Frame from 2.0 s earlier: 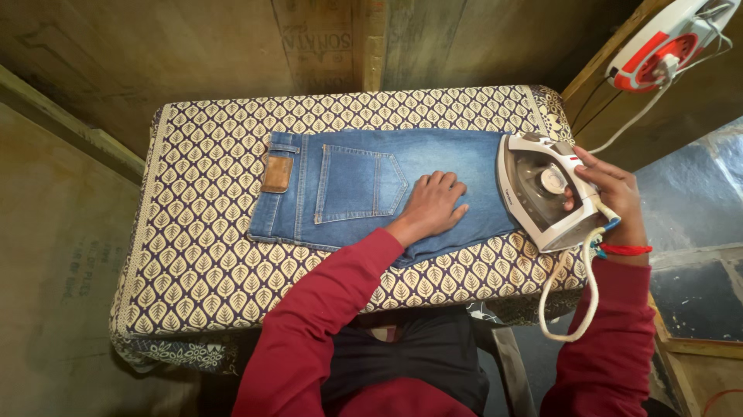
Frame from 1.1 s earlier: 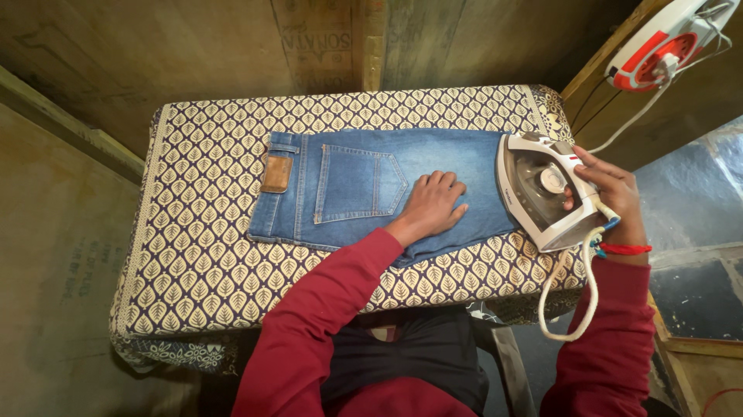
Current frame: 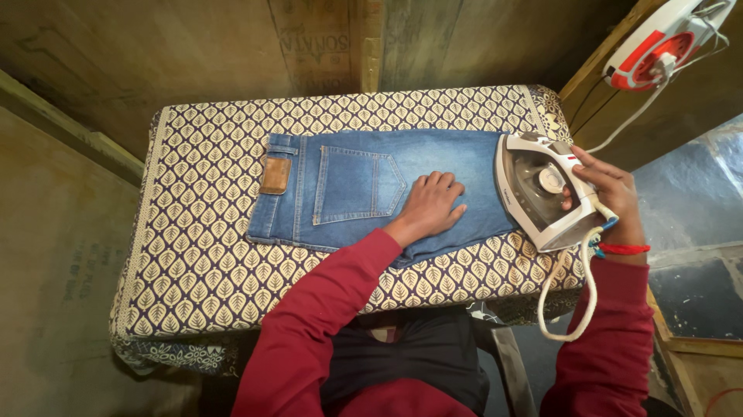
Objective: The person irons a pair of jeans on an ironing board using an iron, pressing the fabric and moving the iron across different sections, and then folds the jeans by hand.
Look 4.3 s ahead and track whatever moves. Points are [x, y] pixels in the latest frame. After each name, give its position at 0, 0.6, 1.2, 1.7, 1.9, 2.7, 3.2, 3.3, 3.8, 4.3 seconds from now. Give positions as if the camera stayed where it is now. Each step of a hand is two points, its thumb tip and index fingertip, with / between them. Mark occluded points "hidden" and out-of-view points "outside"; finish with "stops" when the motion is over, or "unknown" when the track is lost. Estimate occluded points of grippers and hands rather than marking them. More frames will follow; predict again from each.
white and grey steam iron: [547, 191] [546, 191] [545, 191] [551, 205] [548, 208] [428, 210] [385, 222] [410, 235] [375, 227] [335, 192]
left hand: [464, 209]/[459, 192] [464, 209]/[459, 191] [463, 209]/[457, 193] [463, 223]/[459, 189] [451, 241]/[451, 204] [287, 176]/[272, 157] [283, 173]/[255, 167] [282, 173]/[256, 166] [277, 168]/[263, 170] [270, 165]/[259, 168]
right hand: [579, 170]/[571, 150] [580, 169]/[571, 151] [579, 170]/[570, 150] [587, 184]/[562, 165] [585, 194]/[561, 172] [452, 190]/[432, 180] [409, 205]/[388, 189] [434, 219]/[409, 204] [394, 213]/[381, 188] [347, 168]/[341, 146]

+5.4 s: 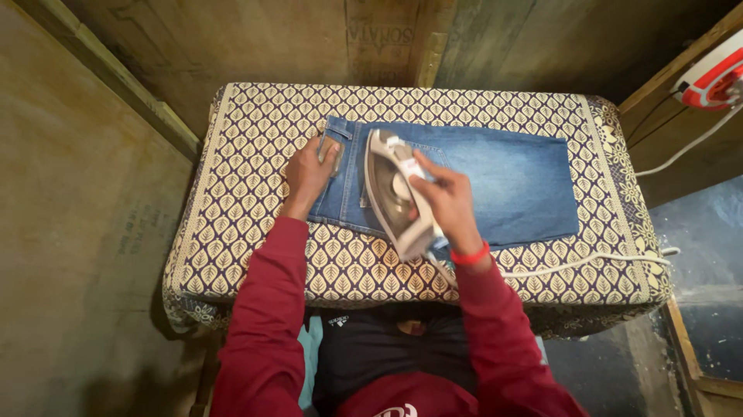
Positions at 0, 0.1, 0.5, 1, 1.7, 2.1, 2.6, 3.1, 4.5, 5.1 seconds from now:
white and grey steam iron: [399, 192] [400, 174] [431, 203] [439, 198] [438, 201] [436, 198] [440, 195] [439, 200] [456, 194] [463, 193]
left hand: [336, 145]/[325, 144] [335, 145]/[325, 146] [334, 148]/[319, 146] outside/[553, 391] outside outside [609, 411]/[642, 404] outside [405, 172]/[401, 145] [390, 157]/[372, 143]
right hand: [412, 180]/[413, 154] [412, 155]/[413, 132] [451, 189]/[445, 164] [460, 181]/[453, 158] [459, 183]/[453, 160] [456, 184]/[450, 162] [457, 201]/[457, 161] [456, 203]/[455, 163] [470, 188]/[475, 157] [480, 187]/[481, 158]

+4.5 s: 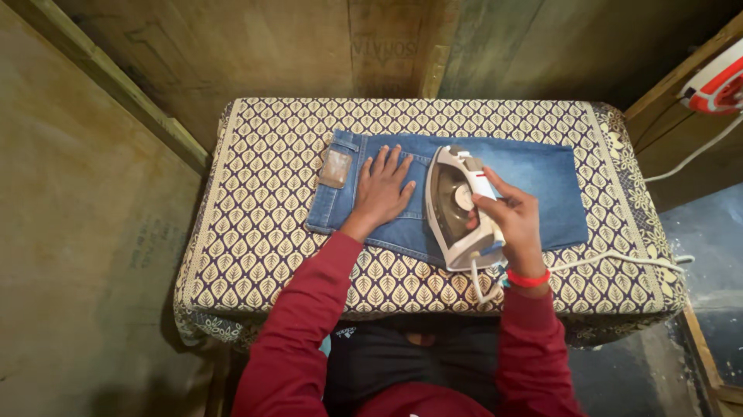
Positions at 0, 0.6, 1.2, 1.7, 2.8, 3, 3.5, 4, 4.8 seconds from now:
white and grey steam iron: [462, 206] [469, 205] [468, 202] [480, 218] stops
left hand: [412, 184]/[408, 157] [396, 169]/[379, 155] [402, 172]/[407, 169] [395, 174]/[383, 167] [384, 178]/[386, 168] [385, 188]/[388, 166] [375, 165]/[385, 167] [382, 170]/[387, 166] [382, 178]/[383, 161]
right hand: [476, 200]/[481, 169] [487, 199]/[487, 170] [487, 193]/[487, 164] [500, 209]/[498, 179] stops

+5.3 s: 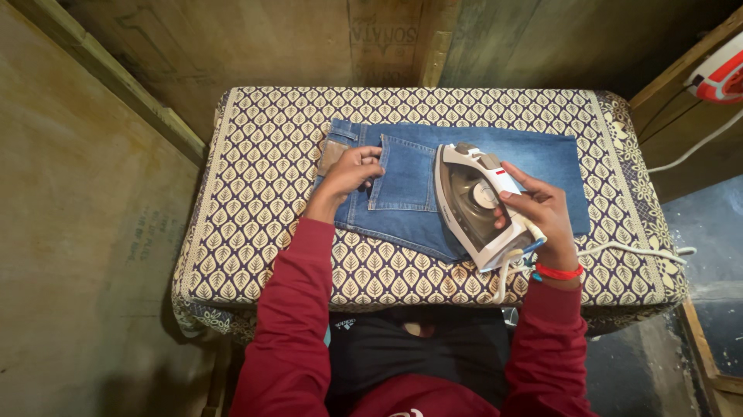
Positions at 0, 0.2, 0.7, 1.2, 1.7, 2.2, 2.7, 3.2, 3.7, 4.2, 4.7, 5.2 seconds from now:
white and grey steam iron: [483, 203] [482, 202] [481, 200] [481, 199] [463, 192] [463, 192] [464, 194] [464, 194] [465, 189] [466, 189] [469, 191] [473, 200]
left hand: [383, 170]/[383, 150] [384, 173]/[384, 152] [389, 170]/[383, 152] [390, 164]/[385, 167] [391, 163]/[384, 165] [390, 165]/[383, 167] [389, 165]/[381, 166] [388, 165]/[380, 166] [387, 166]/[380, 167] [388, 164]/[381, 165] [388, 165]/[381, 165] [387, 166]/[378, 150]
right hand: [504, 196]/[502, 166] [502, 195]/[502, 166] [502, 192]/[502, 163] [504, 193]/[505, 163] [485, 185]/[488, 150] [480, 182]/[487, 151] [481, 187]/[489, 156] [482, 184]/[489, 155] [482, 176]/[487, 148] [483, 178]/[487, 150] [486, 180]/[491, 153] [492, 191]/[490, 164]

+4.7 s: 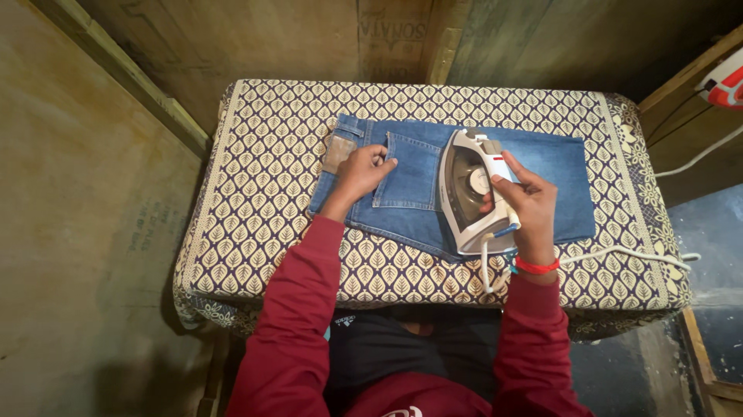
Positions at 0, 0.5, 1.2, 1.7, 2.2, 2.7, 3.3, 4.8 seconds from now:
white and grey steam iron: [477, 191] [481, 200] [469, 162] [473, 158] [458, 160] [454, 165] [434, 164] [426, 235]
left hand: [395, 161]/[388, 161] [394, 163]/[386, 147] [387, 160]/[382, 140] [352, 139]/[330, 115] [353, 136]/[337, 122] [346, 126]/[336, 119] [345, 121]/[335, 116] [341, 128]/[338, 124]
right hand: [496, 180]/[502, 153] [502, 191]/[500, 164] [490, 147]/[485, 121] [497, 145]/[482, 116] [488, 145]/[469, 120] [483, 150]/[460, 126] [459, 147]/[438, 121] [451, 232]/[417, 213]

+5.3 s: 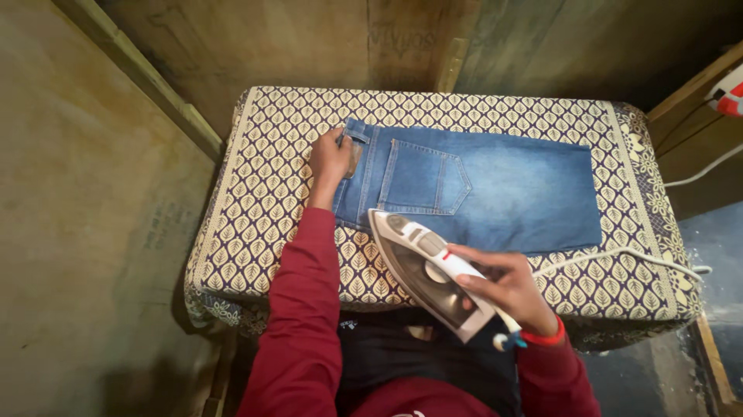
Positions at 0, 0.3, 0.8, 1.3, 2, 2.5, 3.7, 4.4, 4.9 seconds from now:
white and grey steam iron: [433, 272] [470, 236] [517, 205] [525, 189] [570, 193] [570, 151] [664, 89] stops
left hand: [348, 137]/[341, 129] [348, 138]/[342, 130] [348, 138]/[342, 131] [349, 142]/[348, 138] [503, 205]/[509, 175] [518, 218]/[512, 178] [518, 219]/[514, 180] [423, 153]/[420, 135] [371, 156]/[345, 150]
right hand: [461, 281]/[448, 250] [489, 234]/[490, 206] [537, 187]/[533, 167] [539, 166]/[540, 149] [589, 166]/[597, 149] [578, 138]/[613, 91] [576, 205]/[605, 181] [704, 293]/[709, 284] [569, 247]/[598, 244]

